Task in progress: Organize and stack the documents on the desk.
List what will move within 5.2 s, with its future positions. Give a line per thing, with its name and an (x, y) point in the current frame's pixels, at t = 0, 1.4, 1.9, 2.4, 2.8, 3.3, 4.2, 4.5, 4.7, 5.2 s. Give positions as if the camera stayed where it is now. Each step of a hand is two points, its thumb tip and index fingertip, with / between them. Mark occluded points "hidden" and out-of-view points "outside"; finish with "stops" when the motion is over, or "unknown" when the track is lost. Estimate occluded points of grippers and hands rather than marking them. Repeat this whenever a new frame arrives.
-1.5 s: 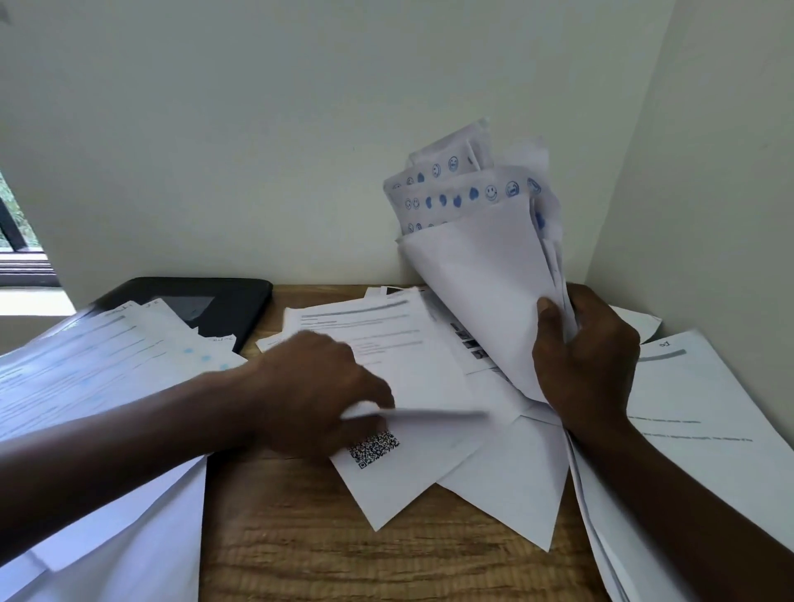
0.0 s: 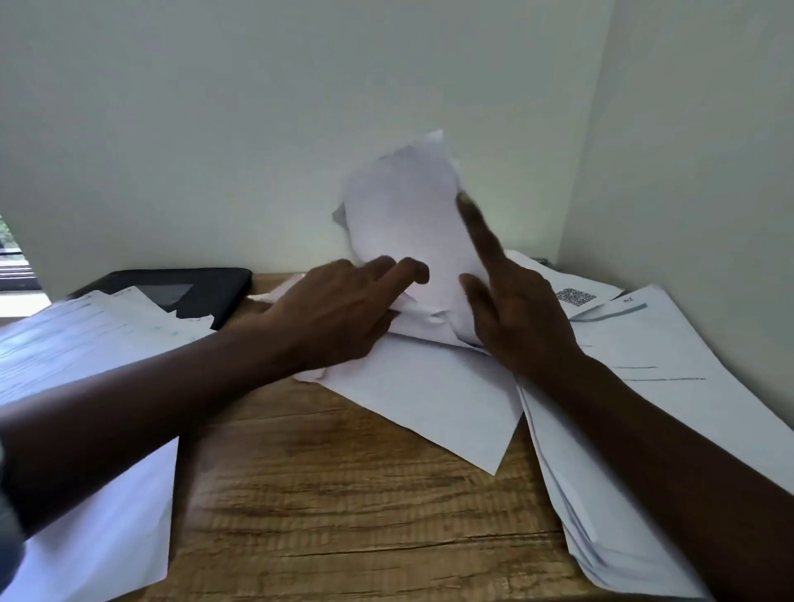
messy bundle of printed papers: (409, 242) (426, 230) (414, 236) (486, 327) (452, 327) (410, 328) (385, 271) (383, 205) (394, 205) (393, 203)
white printed sheet with gray header: (428, 397) (340, 436) (322, 417) (335, 375) (542, 402) (725, 469) (649, 421) stops
white printed sheet with gray header: hidden (381, 310) (381, 310) (381, 310) (381, 310) (381, 310) (381, 310) (380, 335) (379, 407) (389, 424)
left hand: (392, 310)/(420, 273) (383, 455)/(398, 369) (360, 374)/(330, 372) (391, 274)/(359, 295) (691, 272)/(595, 270) (760, 433)/(654, 376) (369, 254)/(379, 224) (409, 395)/(414, 341) (410, 444)/(427, 382) (389, 469)/(414, 381)
right hand: (458, 280)/(468, 198) (479, 275)/(507, 215) (468, 281)/(490, 223) (476, 278)/(469, 291) (663, 159)/(657, 177) (528, 256)/(526, 257) (432, 280)/(466, 293) (473, 250)/(497, 276) (478, 246)/(506, 275) (477, 245)/(498, 271)

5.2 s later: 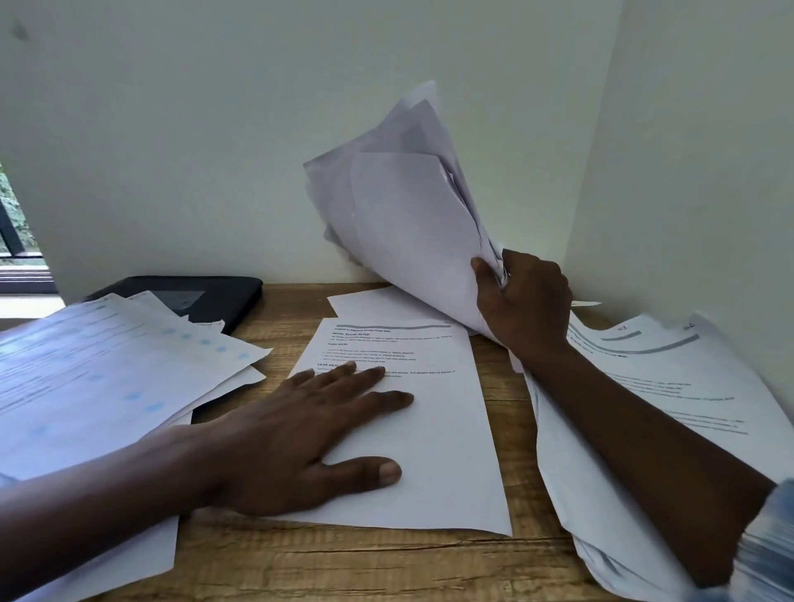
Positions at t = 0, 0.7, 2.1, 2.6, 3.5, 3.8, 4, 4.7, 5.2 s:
messy bundle of printed papers: (403, 217) (377, 254) (392, 226) (400, 225) (392, 235) (374, 240) (360, 259) (385, 397) (396, 316)
white printed sheet with gray header: (397, 422) (385, 414) (665, 445) stops
white task sheet with bold headings: (378, 307) (378, 307) (378, 307) (416, 370) (358, 475) (349, 467) (352, 470) (235, 299) (260, 403)
left hand: (394, 470)/(420, 386) (352, 403)/(399, 382) (448, 386)/(454, 344) (436, 433)/(427, 399) (377, 534)/(420, 415) (383, 494)/(417, 404) (381, 477)/(407, 381) (214, 201)/(203, 54) (342, 404)/(342, 345)
right hand: (483, 260)/(503, 284) (448, 292)/(473, 292) (476, 269)/(483, 288) (478, 265)/(482, 279) (477, 271)/(486, 293) (466, 278)/(487, 303) (449, 291)/(463, 304) (431, 169)/(379, 272) (363, 280)/(367, 292)

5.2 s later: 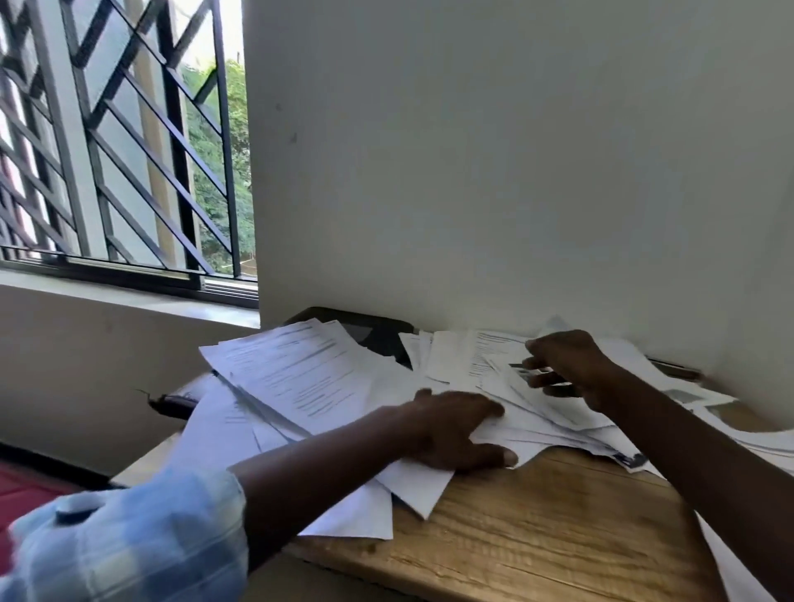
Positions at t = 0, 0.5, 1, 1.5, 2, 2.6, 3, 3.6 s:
white task sheet with bold headings: (440, 434) (423, 427) (379, 421) (379, 421) (379, 421) (379, 410) (406, 416) hidden
printed sheets with blue spots: (310, 379) (310, 379) (302, 392) (280, 387) (281, 388) (280, 385) (281, 406) (314, 397)
left hand: (513, 452)/(503, 400) (450, 362)/(438, 354) (308, 314)/(283, 320) (307, 318)/(299, 319) (299, 319)/(308, 307) (289, 320)/(299, 316) (274, 324)/(278, 320) (304, 323)/(300, 313)
right hand: (525, 346)/(525, 357) (413, 381)/(444, 383) (386, 320)/(411, 336) (327, 312)/(343, 326) (340, 313)/(340, 321) (336, 311)/(335, 319) (404, 346)/(400, 345) (413, 440)/(393, 410)

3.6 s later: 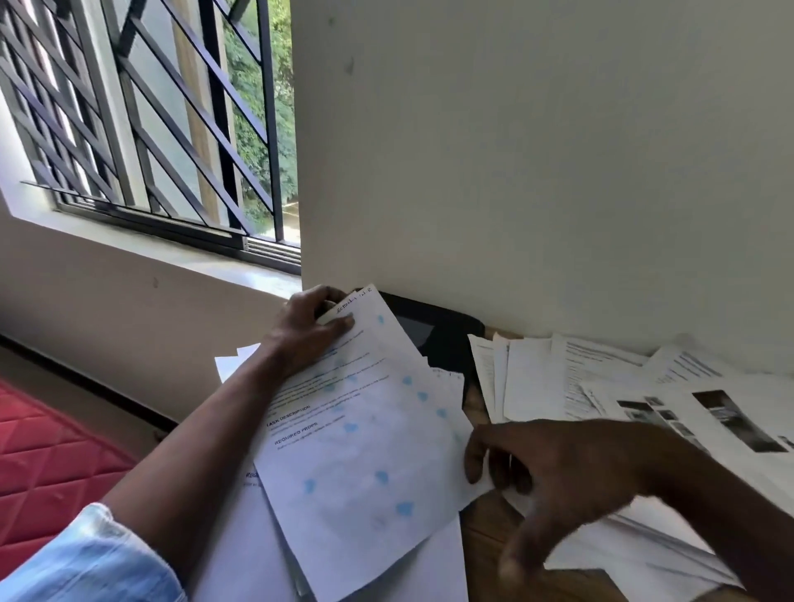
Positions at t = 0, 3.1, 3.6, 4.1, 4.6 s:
messy bundle of printed papers: (658, 434) (658, 434) (658, 434) (658, 434) (653, 471)
white task sheet with bold headings: hidden (429, 535) (479, 498) (477, 478) hidden
printed sheets with blue spots: (360, 434) (315, 461) (343, 467) (366, 450) (366, 450)
left hand: (352, 321)/(347, 307) (352, 303)/(356, 312) (401, 345)/(384, 330) (576, 363)/(563, 334) (748, 516)/(747, 466)
right hand: (510, 580)/(471, 492) (469, 368)/(452, 360) (545, 399)/(543, 377) (628, 406)/(624, 391) outside

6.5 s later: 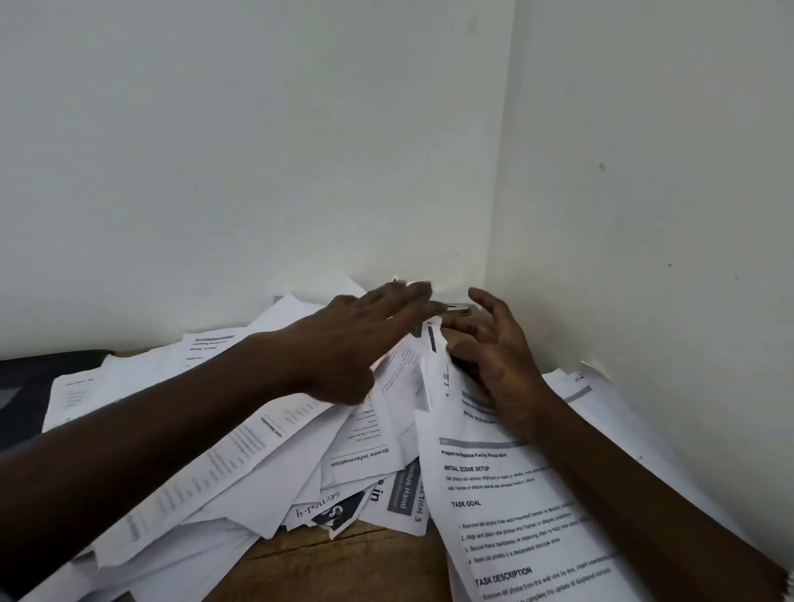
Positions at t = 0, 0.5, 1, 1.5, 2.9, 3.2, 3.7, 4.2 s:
messy bundle of printed papers: (242, 447) (242, 451) (220, 442) (244, 458) (221, 461) (219, 462) (205, 443) (190, 424)
left hand: (364, 368)/(438, 298) (360, 309)/(380, 317) (332, 286)/(350, 301) (319, 335)/(341, 335) (245, 343)/(304, 355) (258, 351)/(346, 326) unknown
right hand: (446, 348)/(467, 293) (435, 328)/(432, 327) (465, 353)/(453, 339) (425, 374)/(429, 357) (381, 368)/(413, 398) (345, 388)/(337, 365) (360, 385)/(348, 359) (383, 330)/(369, 340)

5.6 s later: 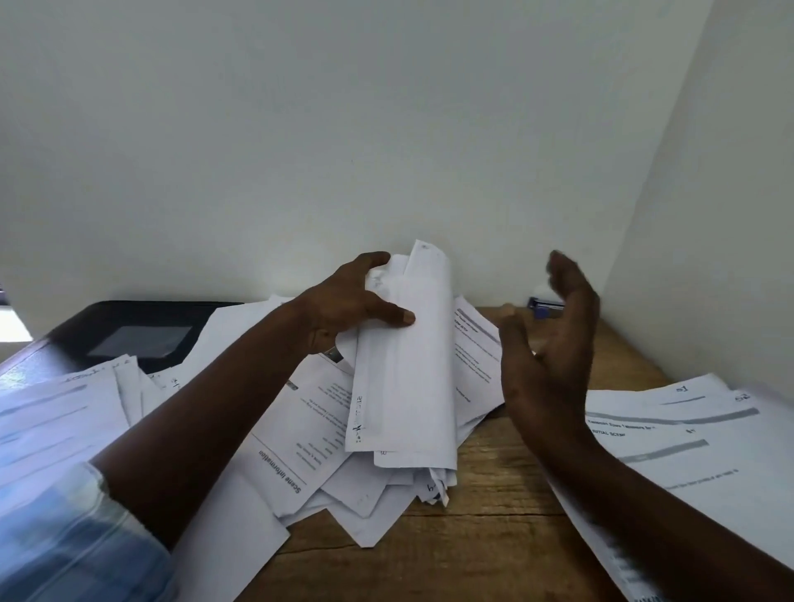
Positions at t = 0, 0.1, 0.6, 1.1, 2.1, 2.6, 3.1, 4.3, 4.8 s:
messy bundle of printed papers: (366, 391) (370, 391) (384, 388) (371, 393) (337, 376) (356, 383) (363, 389) (383, 394) (391, 389)
left hand: (419, 321)/(397, 259) (419, 320)/(402, 263) (408, 267)/(418, 294) (399, 288)/(401, 296) (337, 280)/(348, 277) (358, 287)/(373, 292) (387, 306)/(394, 305) (422, 308)/(417, 307) (427, 283)/(427, 308)
right hand: (500, 313)/(547, 263) (437, 335)/(488, 286) (419, 368)/(443, 316) (432, 337)/(410, 317) (439, 355)/(435, 334) (470, 321)/(474, 288) (504, 278)/(467, 319) (437, 339)/(464, 304) (465, 304)/(466, 302)

